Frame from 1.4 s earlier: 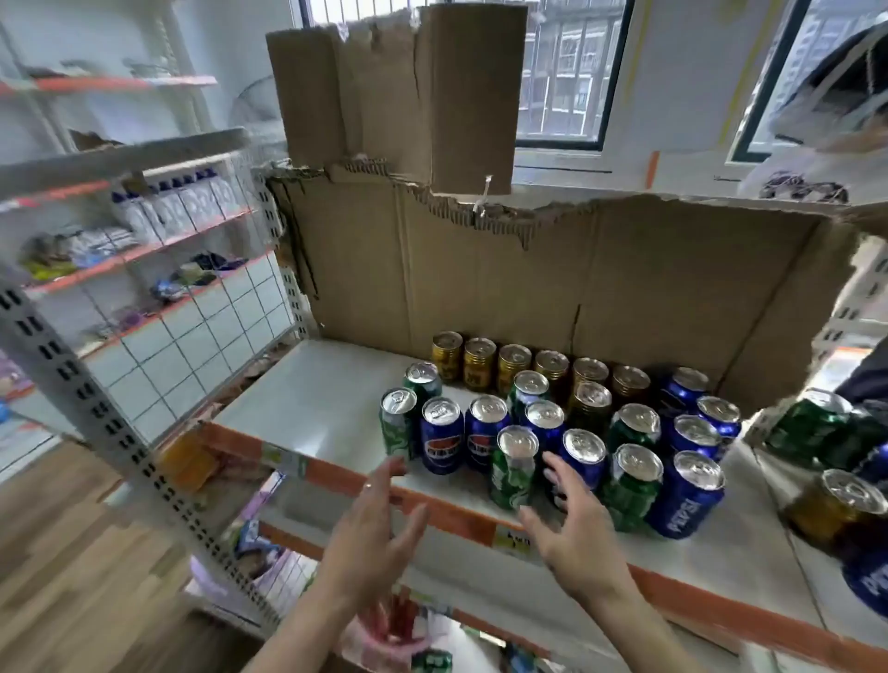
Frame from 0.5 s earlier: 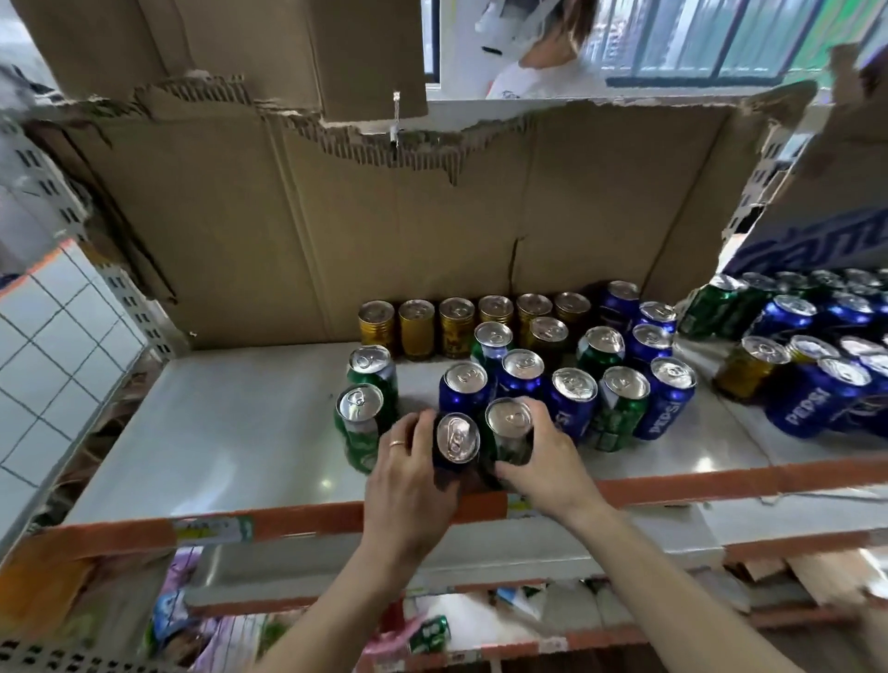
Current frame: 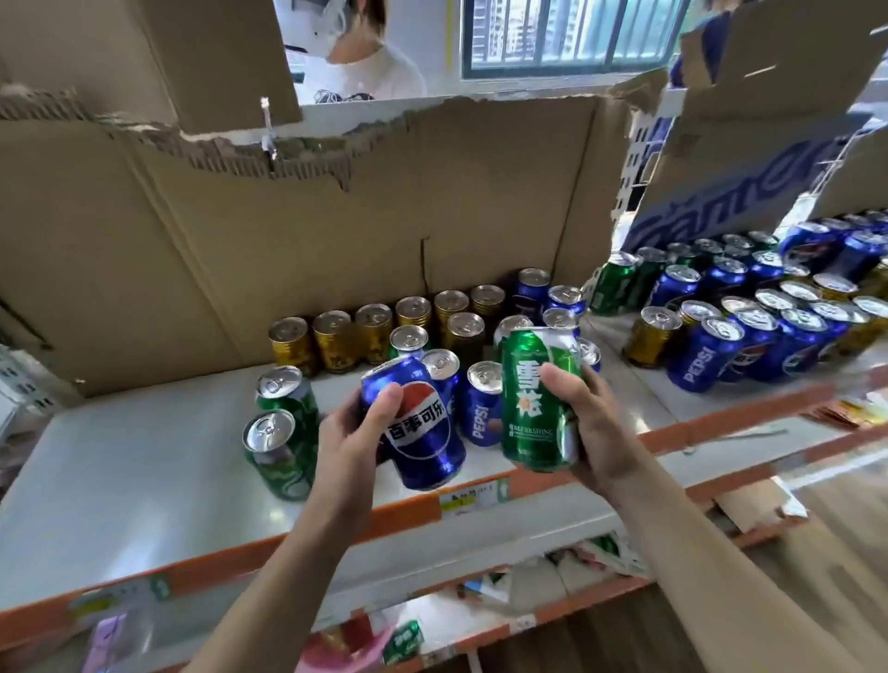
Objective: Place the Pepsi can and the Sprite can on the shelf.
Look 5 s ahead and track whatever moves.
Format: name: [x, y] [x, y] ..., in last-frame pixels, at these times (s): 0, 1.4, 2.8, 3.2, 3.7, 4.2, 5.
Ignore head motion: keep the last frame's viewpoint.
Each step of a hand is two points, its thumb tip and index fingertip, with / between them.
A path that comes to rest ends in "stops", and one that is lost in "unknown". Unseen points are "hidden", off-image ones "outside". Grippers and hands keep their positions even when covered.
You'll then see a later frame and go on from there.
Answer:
blue Pepsi can: [413, 423] outside [659, 268] [660, 275] [717, 254] [850, 233] [858, 234]
green Sprite can: [540, 398] outside [651, 273] [639, 289] stops
left hand: [403, 391]/[408, 384] outside [671, 224]/[659, 237] [681, 229]/[655, 244] [736, 198]/[718, 224] outside/[853, 207] outside/[861, 214]
right hand: [529, 381]/[515, 352] outside [657, 277]/[648, 258] [644, 297]/[640, 266] [757, 246]/[751, 209] outside outside

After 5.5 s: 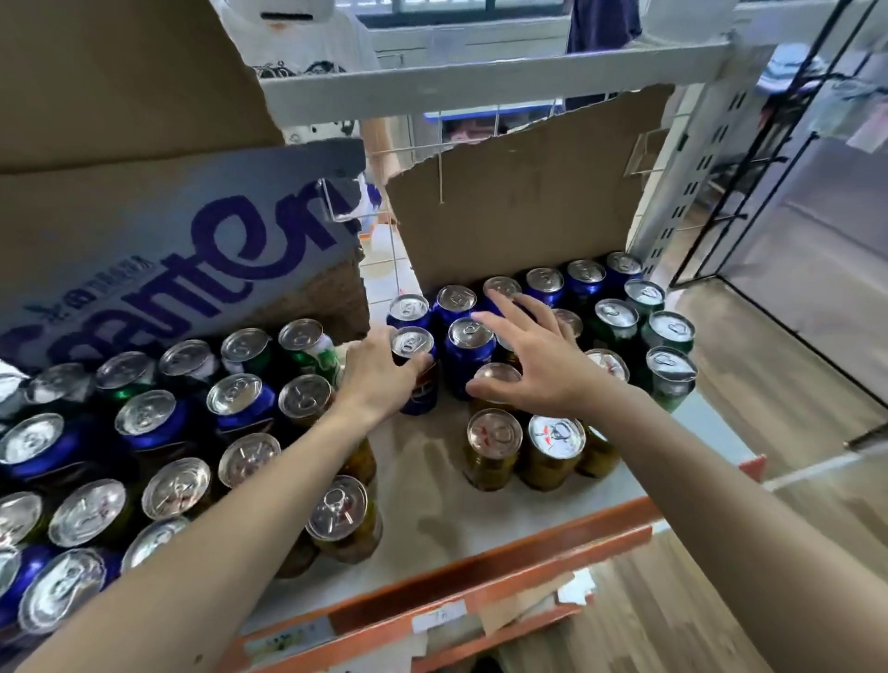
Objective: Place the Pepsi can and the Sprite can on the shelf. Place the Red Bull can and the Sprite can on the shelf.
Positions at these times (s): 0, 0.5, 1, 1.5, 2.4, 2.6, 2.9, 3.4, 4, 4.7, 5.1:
gold Red Bull can: [563, 329] [563, 329] [563, 329] [567, 333] [570, 272] [547, 254] [460, 310] [140, 495] outside outside outside
green Sprite can: [612, 327] [612, 327] [616, 326] [620, 324] [650, 263] [645, 250] [579, 275] [295, 418] outside outside outside
left hand: [432, 352]/[404, 340] [421, 360]/[393, 331] [510, 334]/[495, 291] [571, 335]/[548, 298] [576, 262]/[538, 239] [545, 234]/[503, 228] [446, 276]/[437, 280] [107, 447]/[129, 450] outside outside outside
right hand: [466, 382]/[473, 309] [472, 391]/[483, 328] [560, 368]/[574, 307] [615, 328]/[611, 290] [652, 264]/[637, 218] [647, 247]/[629, 199] [563, 262]/[544, 234] [306, 379]/[277, 331] outside outside/[22, 360] [48, 442]/[56, 374]

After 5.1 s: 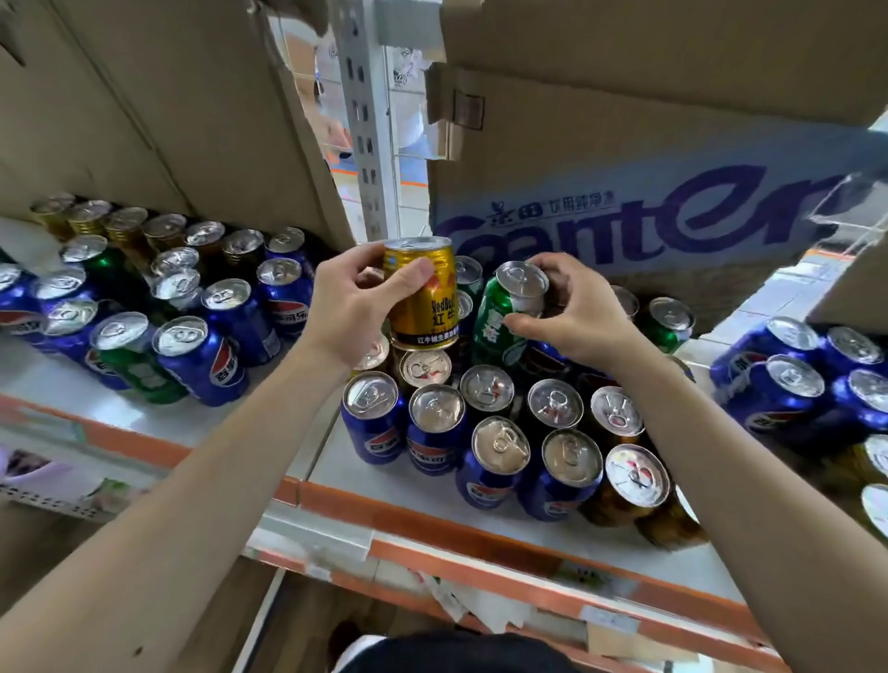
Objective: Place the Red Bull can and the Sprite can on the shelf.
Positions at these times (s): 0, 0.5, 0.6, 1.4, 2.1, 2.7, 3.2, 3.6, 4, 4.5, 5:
gold Red Bull can: [420, 291] [420, 298] [419, 299] [375, 299] outside outside outside outside outside [42, 239] [50, 252]
green Sprite can: [509, 314] [497, 333] [499, 337] [498, 332] stops
left hand: [427, 266]/[416, 255] [427, 274]/[419, 258] [424, 278]/[416, 260] [385, 282]/[360, 253] outside outside outside outside outside [34, 241]/[56, 209] [45, 250]/[65, 217]
right hand: [505, 325]/[521, 271] [486, 357]/[504, 300] [489, 360]/[506, 305] [434, 306]/[430, 244] [28, 340]/[48, 273] outside outside outside [2, 222]/[27, 183] [26, 229]/[52, 195] [36, 237]/[69, 204]

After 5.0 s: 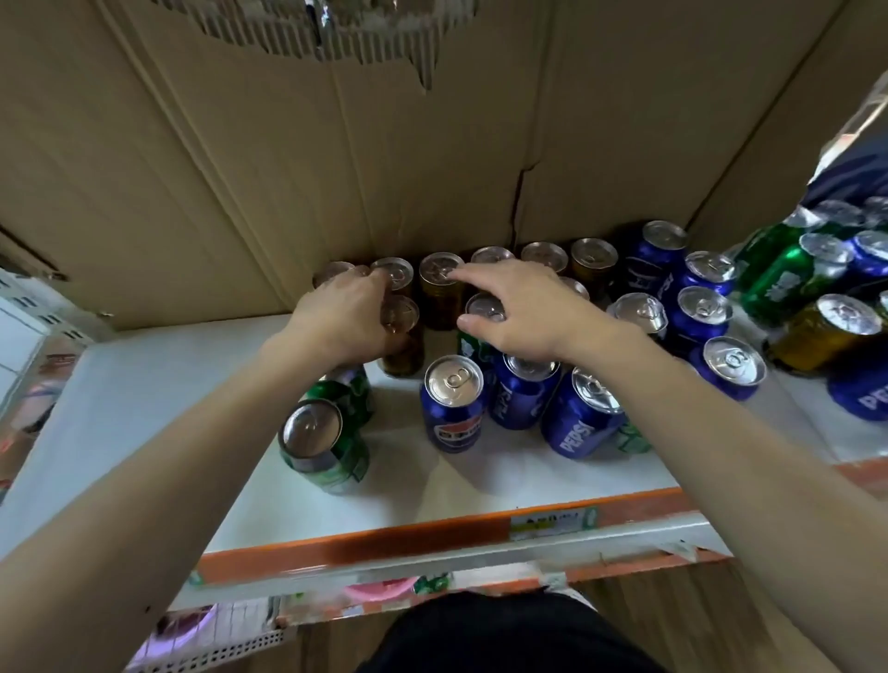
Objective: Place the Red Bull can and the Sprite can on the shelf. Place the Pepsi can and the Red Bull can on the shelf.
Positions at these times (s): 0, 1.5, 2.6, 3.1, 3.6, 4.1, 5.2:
left hand: [412, 332]/[388, 287] outside outside outside outside outside outside
right hand: [459, 315]/[449, 264] outside outside outside outside outside outside

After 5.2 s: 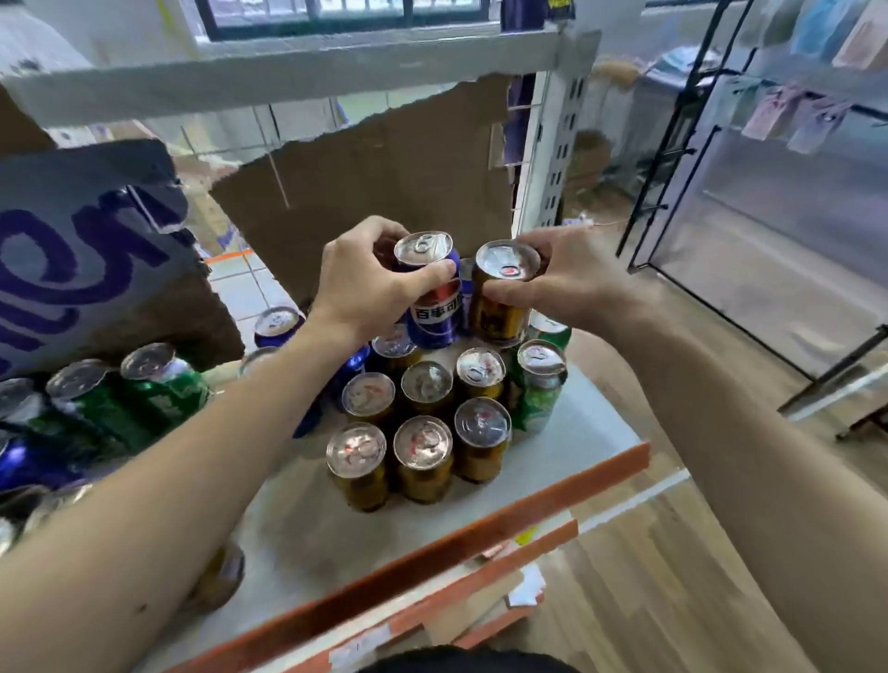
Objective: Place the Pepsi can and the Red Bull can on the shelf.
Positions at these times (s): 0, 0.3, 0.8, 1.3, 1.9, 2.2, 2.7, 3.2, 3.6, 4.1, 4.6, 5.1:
blue Pepsi can: [430, 289] [445, 290] [447, 313] [449, 322] [441, 329] [441, 329] hidden hidden hidden hidden hidden hidden
gold Red Bull can: [502, 291] [512, 275] [508, 283] [508, 294] [478, 294] [328, 337] outside hidden hidden hidden hidden hidden
left hand: [450, 263]/[415, 242] [459, 272]/[435, 251] [469, 311]/[434, 282] [475, 321]/[441, 298] [405, 320]/[384, 301] [270, 377]/[249, 343] outside unknown
right hand: [480, 287]/[504, 278] [493, 273]/[517, 270] [489, 285]/[506, 277] [486, 295]/[497, 280] [457, 292]/[470, 276] [322, 328]/[338, 302] outside unknown

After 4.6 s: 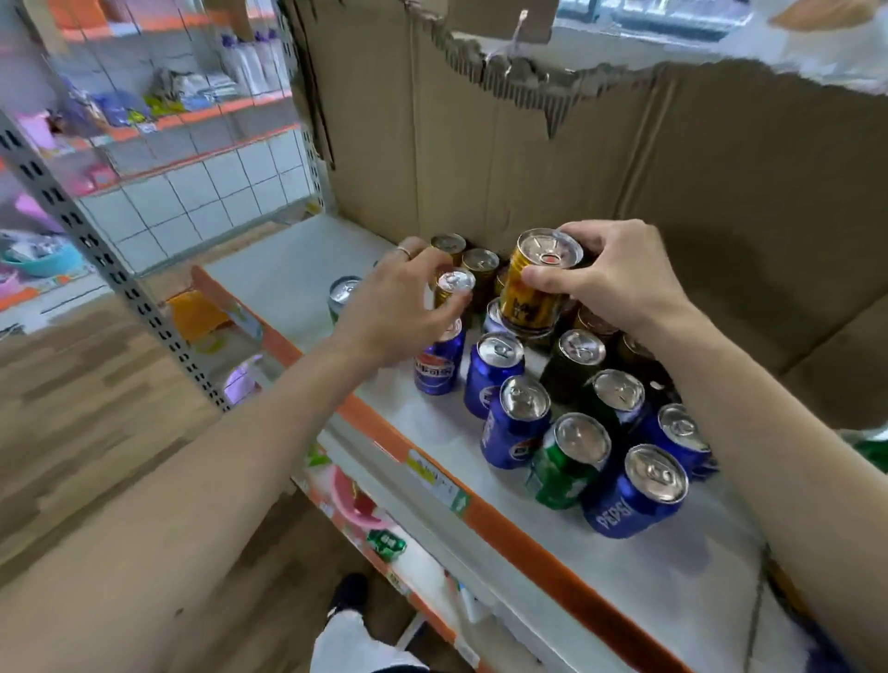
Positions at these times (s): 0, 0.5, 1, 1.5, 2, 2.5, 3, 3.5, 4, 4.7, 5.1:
gold Red Bull can: [537, 282] [461, 209] [457, 224] [446, 238] [452, 277] [454, 285] [457, 293] [462, 304] hidden hidden hidden
left hand: [467, 292]/[452, 266] [454, 258]/[456, 231] [457, 292]/[454, 262] [447, 293]/[447, 262] [446, 287]/[451, 264] [444, 289]/[456, 265] [505, 291]/[527, 255] [726, 477]/[763, 419] outside outside outside
right hand: [523, 268]/[539, 260] [482, 218]/[504, 212] [473, 231]/[498, 234] [457, 254]/[490, 249] [456, 298]/[499, 279] [464, 304]/[503, 280] [528, 297]/[571, 273] [786, 530]/[884, 504] unknown

